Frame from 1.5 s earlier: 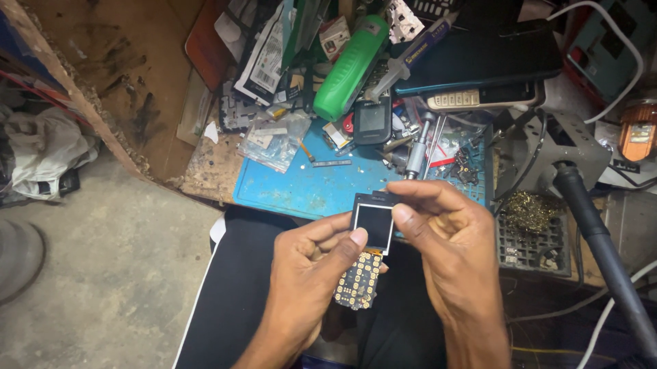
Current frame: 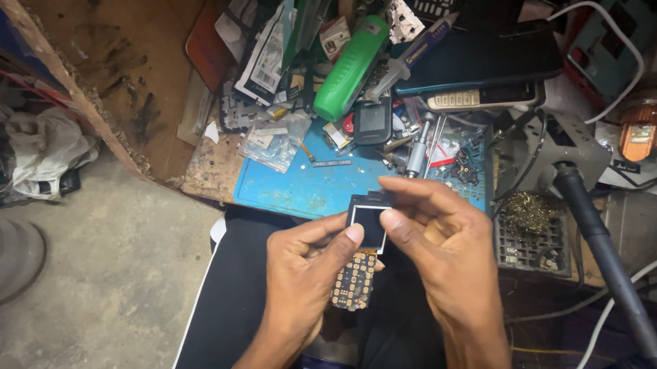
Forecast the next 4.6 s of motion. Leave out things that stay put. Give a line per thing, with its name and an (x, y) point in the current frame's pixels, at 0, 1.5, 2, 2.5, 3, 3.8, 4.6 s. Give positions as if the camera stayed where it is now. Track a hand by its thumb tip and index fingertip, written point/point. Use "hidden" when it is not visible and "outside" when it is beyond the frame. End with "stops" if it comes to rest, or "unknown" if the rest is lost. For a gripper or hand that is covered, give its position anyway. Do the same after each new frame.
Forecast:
keypad phone circuit board with screen: (361, 251) (361, 243) (337, 224) (366, 236) (371, 246) (371, 237) (371, 238)
left hand: (358, 232)/(368, 215) (357, 231)/(356, 216) (325, 217)/(326, 205) (350, 230)/(352, 226) (335, 216)/(349, 205) (328, 207)/(337, 188) (345, 224)/(338, 185)
right hand: (385, 218)/(385, 187) (382, 212)/(379, 183) (379, 227)/(356, 210) (386, 228)/(381, 217) (382, 229)/(373, 219) (371, 233)/(367, 207) (368, 234)/(368, 205)

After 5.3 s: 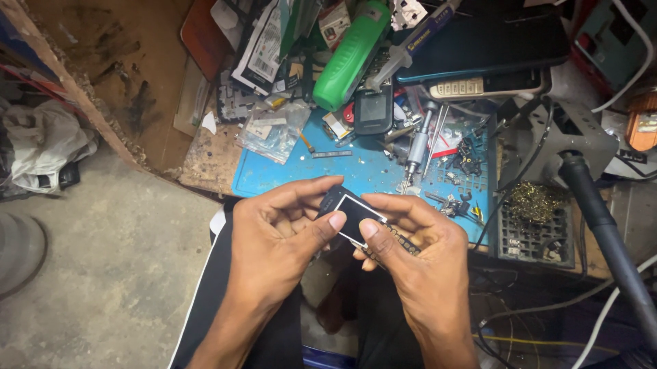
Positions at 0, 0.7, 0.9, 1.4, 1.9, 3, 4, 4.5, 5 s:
keypad phone circuit board with screen: (368, 230) (359, 234) (357, 234) (364, 225) (351, 227) (330, 215) (326, 219) (337, 218) (351, 232)
left hand: (342, 217)/(337, 180) (336, 219)/(331, 200) (331, 215)/(327, 202) (340, 208)/(342, 182) (334, 210)/(328, 170) (312, 197)/(301, 151) (306, 194)/(296, 155) (316, 196)/(304, 167) (335, 215)/(327, 178)
right hand: (364, 225)/(364, 201) (352, 231)/(352, 208) (348, 233)/(349, 208) (357, 223)/(360, 202) (380, 209)/(355, 200) (360, 231)/(365, 201) (363, 242)/(349, 200) (391, 215)/(352, 196) (357, 223)/(347, 215)

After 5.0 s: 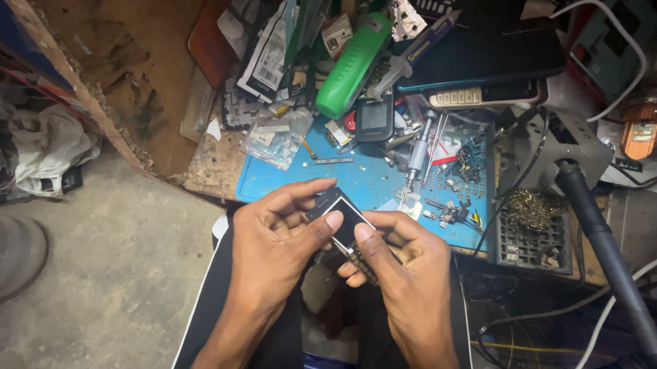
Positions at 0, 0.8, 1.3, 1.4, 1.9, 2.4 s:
keypad phone circuit board with screen: (354, 237) (341, 245) (347, 243) (346, 244) (351, 242) (350, 236)

